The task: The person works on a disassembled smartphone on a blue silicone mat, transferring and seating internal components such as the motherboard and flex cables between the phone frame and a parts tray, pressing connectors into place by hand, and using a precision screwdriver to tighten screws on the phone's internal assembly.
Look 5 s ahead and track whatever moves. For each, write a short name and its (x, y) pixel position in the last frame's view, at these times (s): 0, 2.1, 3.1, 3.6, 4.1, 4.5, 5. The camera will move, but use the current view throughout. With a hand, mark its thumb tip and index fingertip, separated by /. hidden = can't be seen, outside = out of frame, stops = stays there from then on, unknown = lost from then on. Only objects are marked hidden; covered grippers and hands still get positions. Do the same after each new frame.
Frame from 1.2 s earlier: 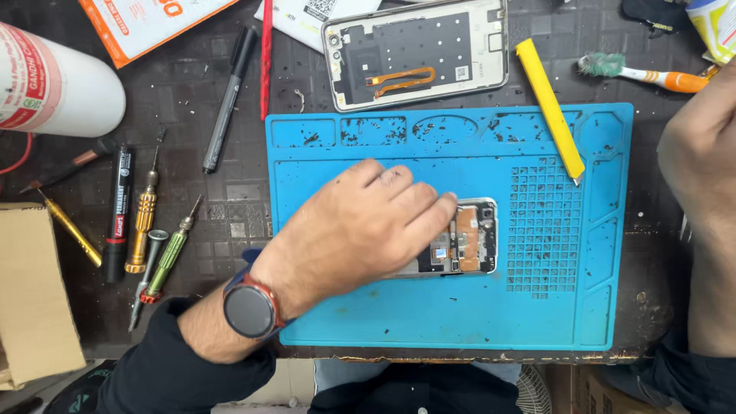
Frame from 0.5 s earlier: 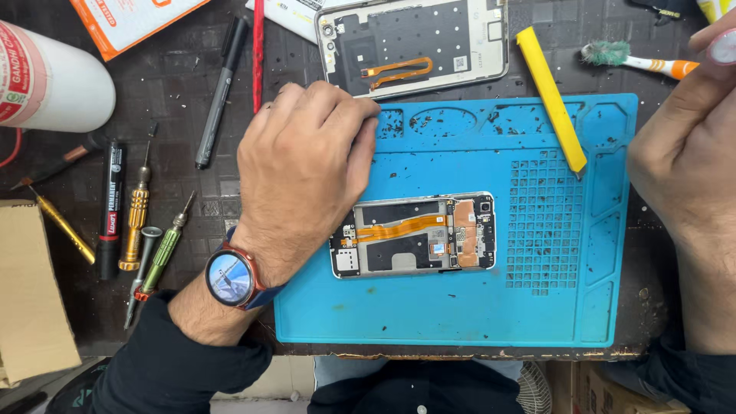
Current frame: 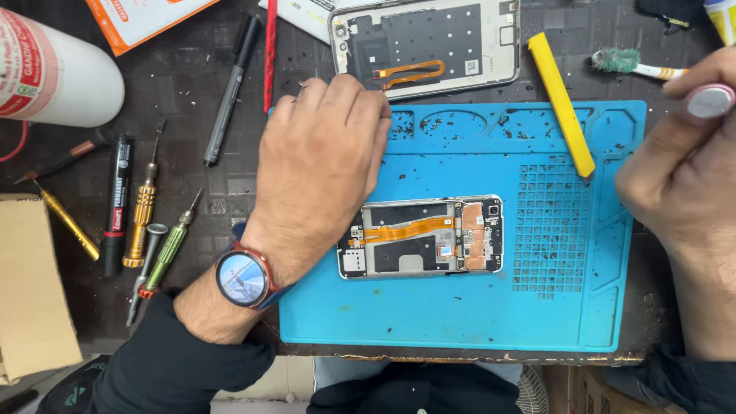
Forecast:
red precision screwdriver: (708, 103) hidden hidden hidden (627, 156) (559, 190) (554, 187)
left hand: (383, 123)/(373, 109) (373, 135)/(373, 131) (394, 125)/(378, 117) (424, 179)/(407, 168) (450, 178)/(444, 164) stops
right hand: (686, 87)/(679, 95) (690, 115)/(683, 95) (654, 138)/(652, 122) (663, 119)/(656, 107) (639, 142)/(600, 111) (552, 197)/(542, 166) (556, 184)/(593, 176)

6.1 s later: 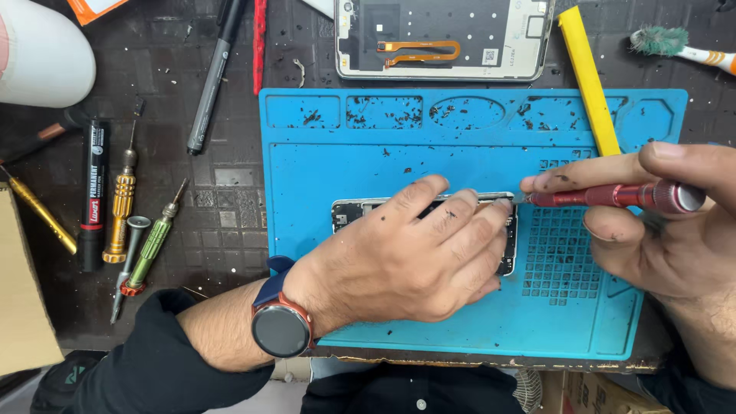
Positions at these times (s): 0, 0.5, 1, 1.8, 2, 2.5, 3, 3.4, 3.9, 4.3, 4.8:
red precision screwdriver: (615, 197) (607, 200) (589, 209) (571, 214) (579, 206) (587, 198) (585, 193) (576, 194) (579, 186) (574, 187) (566, 192)
left hand: (490, 266)/(482, 230) (485, 279)/(479, 234) (472, 311)/(491, 233) (477, 281)/(490, 229) (476, 281)/(487, 233) (479, 270)/(491, 223) stops
right hand: (590, 216)/(646, 143) (579, 221)/(631, 157) (564, 229)/(623, 168) (553, 233)/(616, 218) (552, 218)/(618, 206) (562, 205)/(645, 191) (567, 195)/(650, 187) (551, 196)/(618, 186) (555, 201)/(631, 176) (561, 184)/(626, 182) (553, 190)/(603, 190)

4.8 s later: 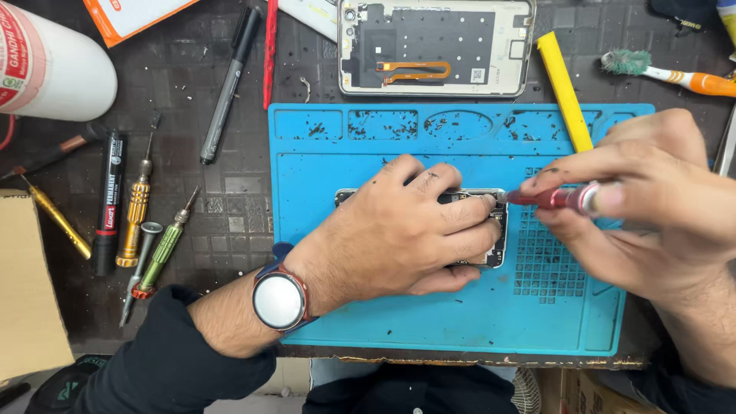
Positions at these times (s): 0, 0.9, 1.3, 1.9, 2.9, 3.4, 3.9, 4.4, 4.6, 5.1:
red precision screwdriver: (552, 198) (555, 197) (556, 199) (557, 194) (559, 188) (565, 187) (573, 182) (611, 192) (596, 199) (557, 197)
left hand: (472, 271)/(480, 232) (450, 200)/(450, 163) (415, 149)/(417, 123) (413, 155)/(431, 126) (420, 158)/(431, 126) (427, 155)/(427, 128) (428, 156)/(413, 148) (464, 192)/(431, 175) (461, 191)/(438, 177) (454, 198)/(441, 181)
right hand: (541, 197)/(585, 196) (532, 191)/(563, 187) (531, 195)/(582, 191) (535, 193)/(574, 178) (541, 191)/(611, 170) (546, 191)/(621, 164) (548, 186)/(609, 151) (587, 191)/(663, 153) (576, 195)/(636, 166) (543, 195)/(604, 167)

